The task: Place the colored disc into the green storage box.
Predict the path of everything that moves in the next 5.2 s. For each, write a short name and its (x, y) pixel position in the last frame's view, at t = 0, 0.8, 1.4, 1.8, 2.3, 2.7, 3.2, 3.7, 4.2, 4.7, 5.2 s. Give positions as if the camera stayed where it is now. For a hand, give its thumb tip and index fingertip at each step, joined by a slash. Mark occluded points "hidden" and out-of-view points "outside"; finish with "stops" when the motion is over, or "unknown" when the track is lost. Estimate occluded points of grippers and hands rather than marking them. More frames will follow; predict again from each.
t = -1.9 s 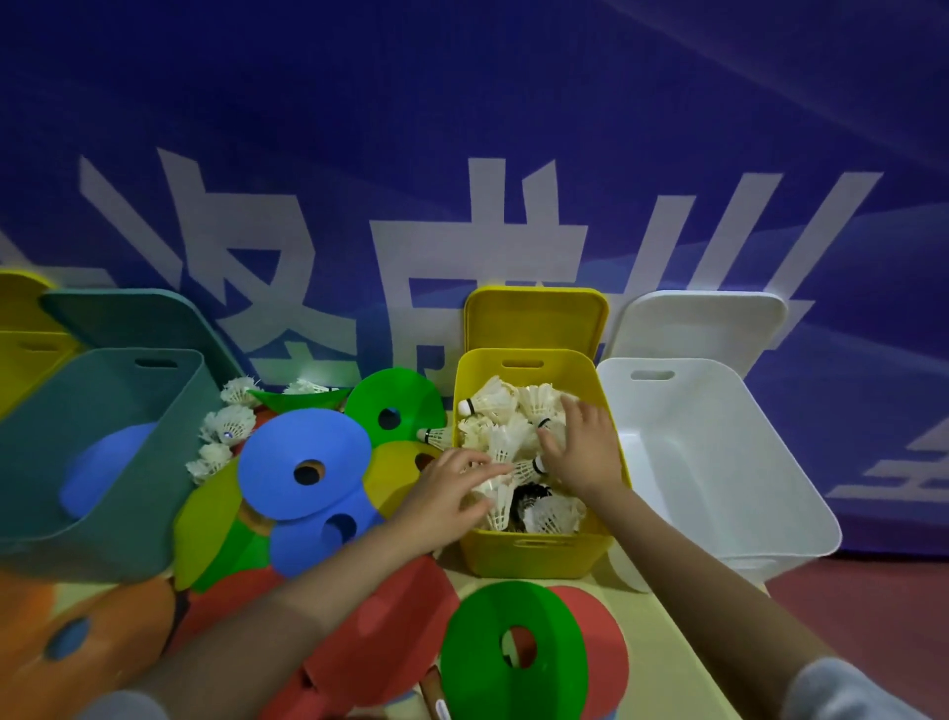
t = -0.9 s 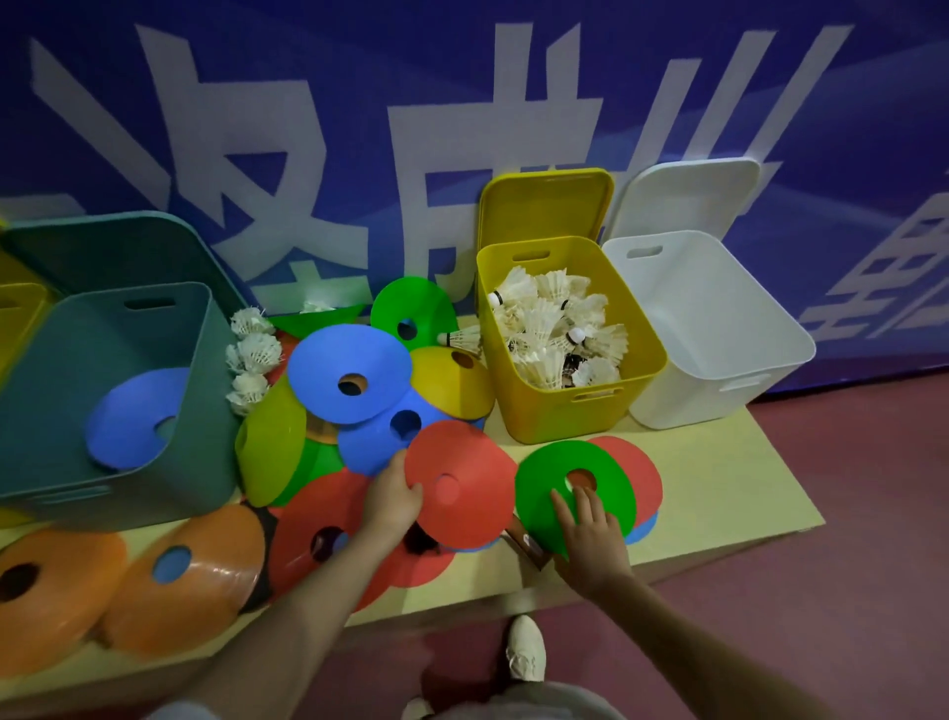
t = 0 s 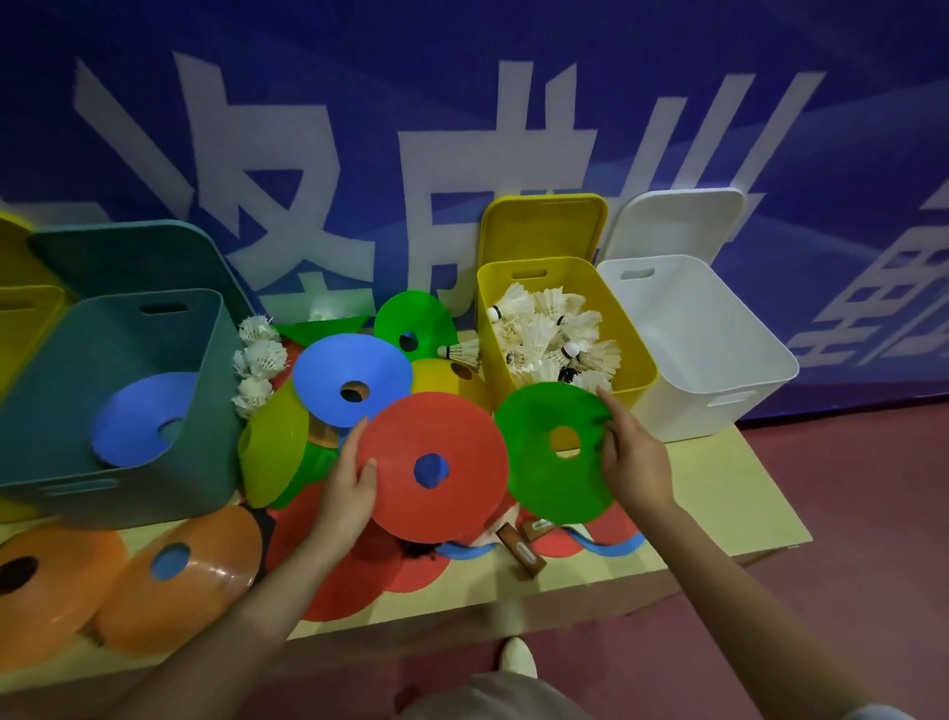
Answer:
red disc cone: (433, 466) (147, 388) (104, 381) (169, 410) (116, 413) (116, 413) (116, 413) (116, 413) (116, 413) hidden hidden
green disc cone: (558, 450) (316, 329) (216, 320) (187, 348) (140, 366) (158, 426) outside stops
orange disc cone: (45, 591) (45, 591) (45, 591) (45, 591) (45, 591) (45, 591) (45, 591) (47, 587) outside outside (65, 359)
left hand: (372, 457)/(367, 416) (43, 426)/(12, 389) (24, 397)/outside (109, 409)/(98, 377) outside outside outside outside outside outside outside
right hand: (611, 427)/(604, 386) (369, 349)/(379, 302) (268, 330)/(279, 293) (226, 362)/(251, 326) (169, 363)/(186, 319) (171, 415)/(199, 376) outside (11, 670)/outside outside outside (114, 364)/(138, 319)

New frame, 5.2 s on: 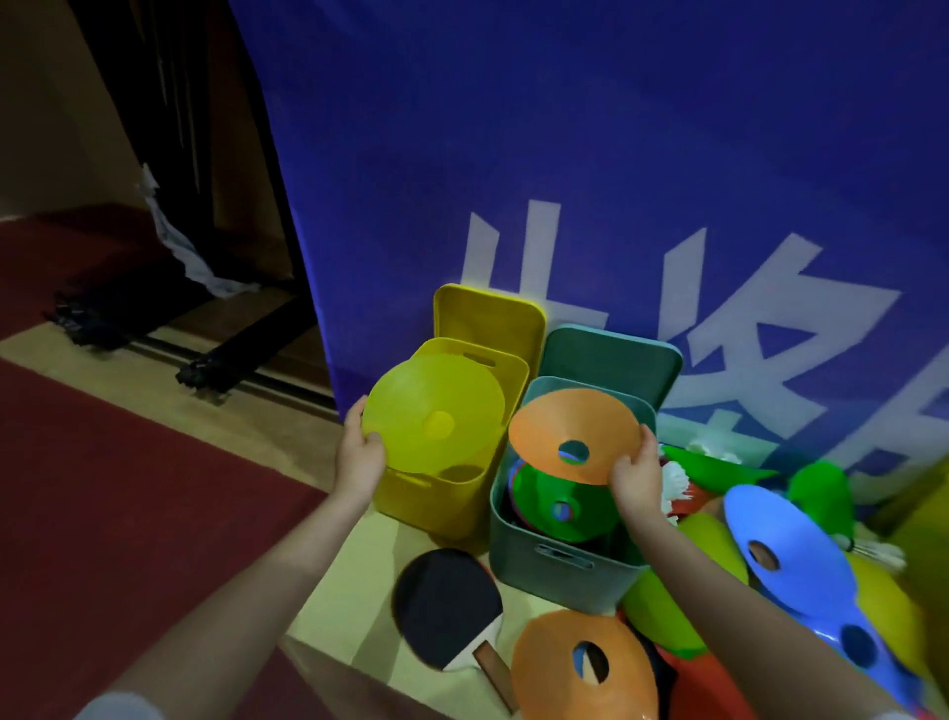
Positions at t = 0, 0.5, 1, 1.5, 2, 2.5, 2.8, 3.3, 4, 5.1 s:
yellow disc cone: (434, 413) (458, 429) (477, 434) (587, 444) (571, 489) (575, 501) stops
orange disc cone: (575, 436) (557, 484) (563, 522) (563, 522) (563, 522) (563, 522) (563, 522) (563, 522) hidden hidden
orange disc cone: (584, 671) (584, 671) (584, 671) (584, 671) (584, 671) (584, 671) (584, 671) (591, 687) (642, 693) (578, 460)
red disc cone: (715, 690) (715, 690) (715, 690) (715, 690) (715, 690) (715, 690) (715, 690) outside outside (753, 505)
left hand: (371, 435)/(366, 398) (405, 446)/(400, 413) (426, 441)/(422, 410) (542, 451)/(538, 419) (562, 485)/(546, 468) (619, 506)/(637, 504) (630, 658)/(631, 630) outside/(629, 711) (612, 670)/(613, 658) (534, 449)/(519, 417)
right hand: (626, 461)/(645, 426) (598, 481)/(614, 449) (618, 477)/(623, 452) (658, 511)/(657, 499) (670, 519)/(658, 496) (664, 518)/(650, 521) (735, 626)/(724, 602) outside outside (835, 538)/(835, 509)

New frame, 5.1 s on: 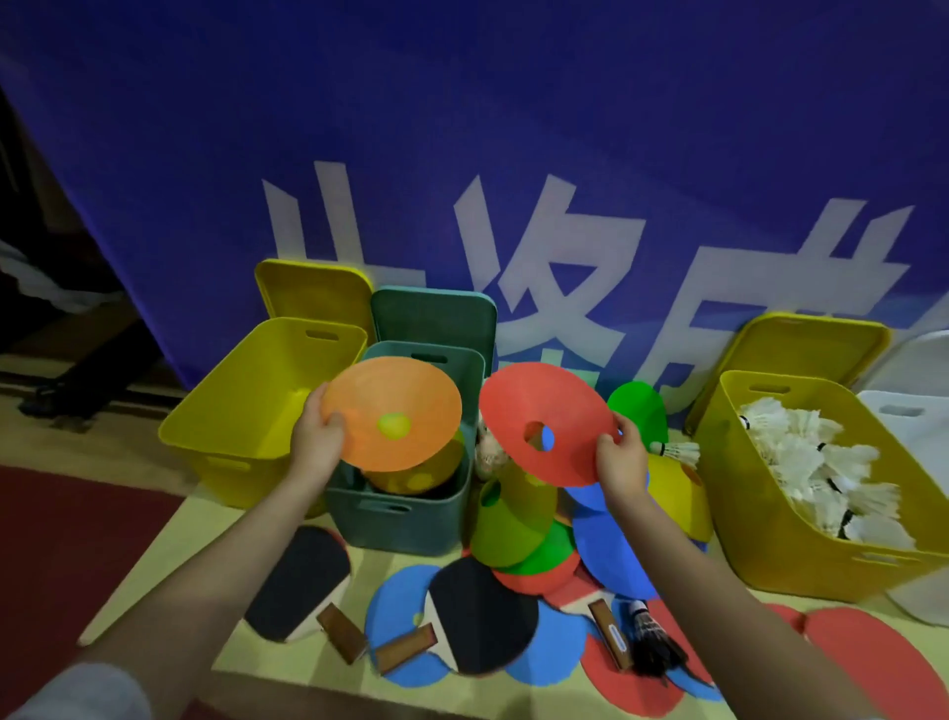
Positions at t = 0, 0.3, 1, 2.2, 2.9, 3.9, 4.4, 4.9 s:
orange disc cone: (391, 413) (410, 413) (420, 415) (420, 415) (420, 415) (420, 415) (420, 415) hidden
red disc cone: (547, 425) (531, 403) (475, 415) (399, 465) stops
yellow disc cone: (513, 512) (513, 512) (513, 512) (513, 512) (529, 498) (513, 484) (516, 459) (450, 409)
blue disc cone: (590, 491) (590, 491) (590, 491) (590, 491) (591, 463) (632, 455) (614, 439) (582, 411)
left hand: (337, 408)/(324, 380) (361, 401)/(357, 372) (392, 405)/(390, 371) (354, 408)/(357, 383) (552, 486)/(537, 450) (553, 486)/(522, 447) (513, 413)/(519, 402) (395, 367)/(402, 356)
right hand: (604, 439)/(609, 415) (583, 427)/(597, 405) (526, 437)/(547, 412) (500, 406)/(504, 384) (634, 469)/(658, 455) (691, 462)/(691, 444) (658, 458)/(660, 437) (636, 434)/(643, 407)

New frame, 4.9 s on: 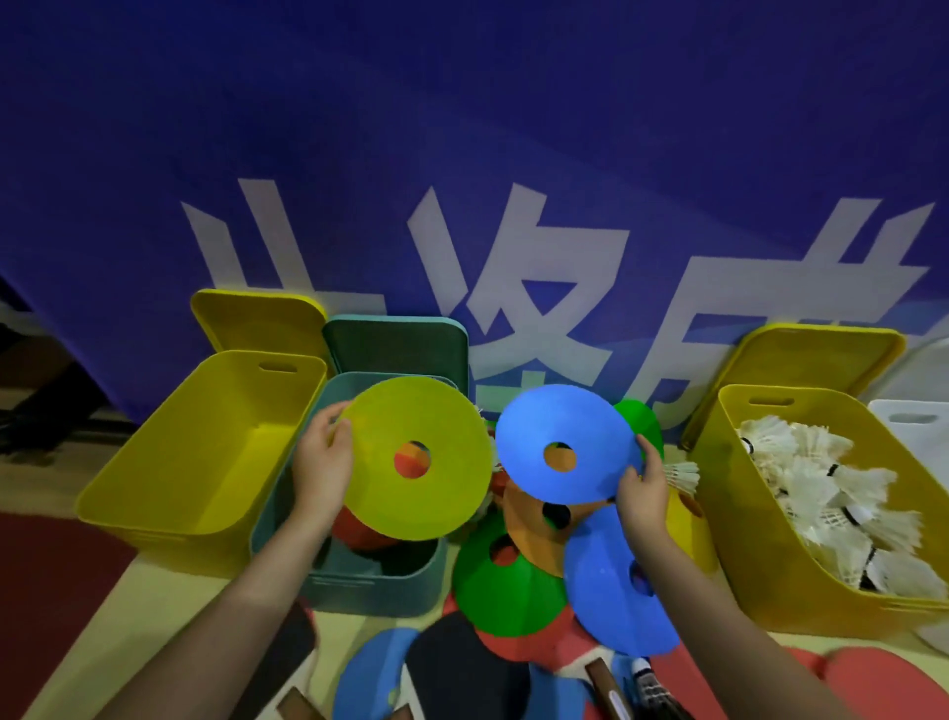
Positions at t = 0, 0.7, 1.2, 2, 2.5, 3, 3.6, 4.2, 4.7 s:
yellow disc cone: (415, 457) (379, 470) (383, 497) (383, 497) hidden hidden hidden hidden hidden
blue disc cone: (566, 444) (482, 444) (442, 445) (366, 487) (370, 501) stops
orange disc cone: (549, 524) (549, 524) (549, 524) (549, 524) (549, 524) (556, 506) (544, 502) (544, 492) (558, 465)
blue disc cone: (624, 580) (624, 580) (624, 580) (624, 580) (624, 580) (629, 574) (605, 574) (620, 549) (641, 525)
left hand: (345, 418)/(353, 404) (335, 451)/(342, 413) (349, 454)/(357, 430) (300, 438)/(302, 411) (468, 429)/(480, 403) (523, 484)/(523, 456) (503, 482)/(515, 460) (506, 473)/(519, 455) (515, 433)/(524, 412)
right hand: (627, 474)/(634, 440) (544, 483)/(562, 448) (510, 466)/(518, 428) (397, 491)/(410, 482) (578, 465)/(588, 452) (566, 553)/(622, 524) (574, 552)/(614, 515) (663, 504)/(647, 512) (717, 526)/(716, 495)

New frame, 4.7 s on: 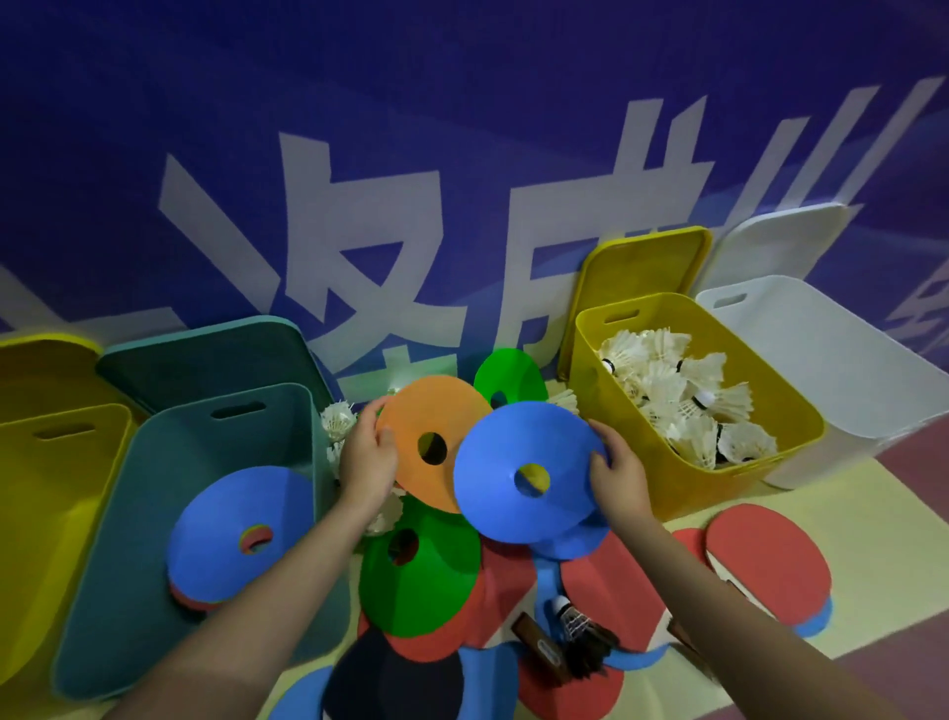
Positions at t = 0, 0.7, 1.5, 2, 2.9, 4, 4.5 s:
orange disc cone: (433, 442) (189, 486) (155, 572) (155, 572) hidden hidden hidden
blue disc cone: (529, 472) (313, 429) (232, 453) (183, 509) (231, 556) stops
green disc cone: (418, 566) (418, 566) (418, 566) (418, 566) (418, 566) (439, 557) (408, 448)
yellow disc cone: (556, 456) (556, 456) (556, 456) (556, 456) (556, 456) (536, 457) (513, 373)
left hand: (382, 421)/(387, 395) (117, 498)/(105, 461) (147, 453)/(146, 424) (101, 495)/(100, 462) (387, 476)/(399, 449) (494, 585)/(451, 510) (339, 428)/(332, 383)
right hand: (594, 450)/(588, 420) (398, 421)/(403, 390) (323, 435)/(328, 400) (249, 473)/(250, 458) (513, 458)/(514, 433) (534, 471)/(539, 417) (554, 335)/(543, 298)

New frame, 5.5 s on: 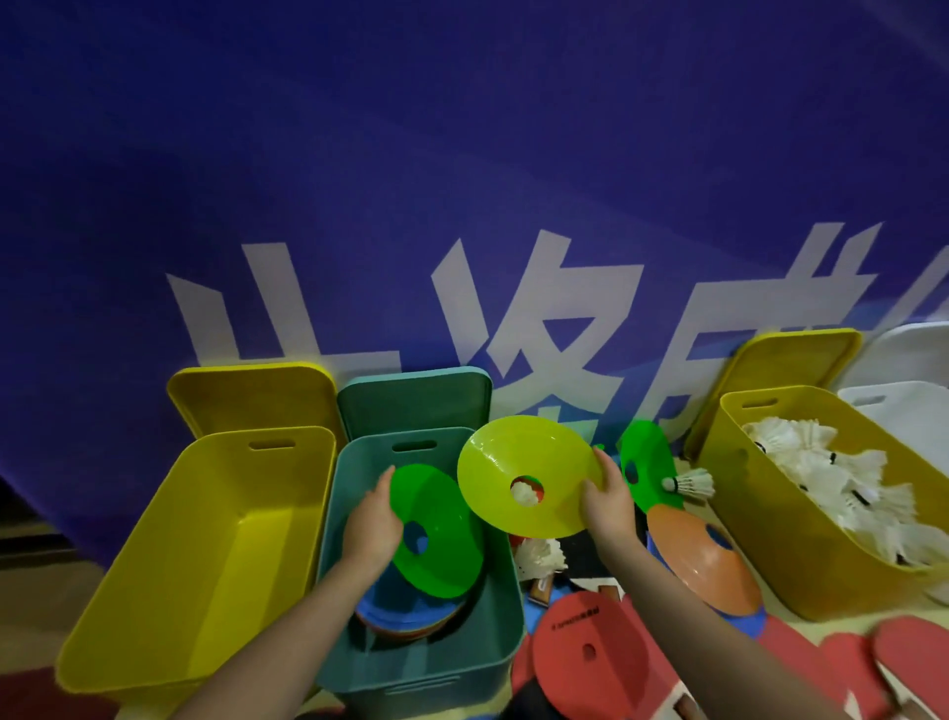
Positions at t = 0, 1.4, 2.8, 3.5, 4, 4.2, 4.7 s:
green disc cone: (433, 530) (407, 567) hidden hidden hidden hidden hidden
yellow disc cone: (529, 475) (409, 561) (407, 571) stops
green disc cone: (647, 465) (647, 465) (647, 465) (637, 468) (606, 462) (553, 469) (399, 533)
orange disc cone: (703, 558) (703, 558) (709, 547) (716, 467) (695, 448) (639, 455) (508, 505)
left hand: (385, 513)/(387, 461) (337, 516)/(328, 478) (616, 538)/(602, 508) (618, 461)/(616, 423) (565, 432)/(570, 397) (496, 447)/(500, 411) (346, 527)/(338, 485)
right hand: (589, 485)/(596, 449) (455, 560)/(461, 527) (694, 584)/(697, 524) (749, 448)/(732, 402) (763, 447)/(763, 408) (706, 459)/(703, 419) (573, 505)/(575, 462)

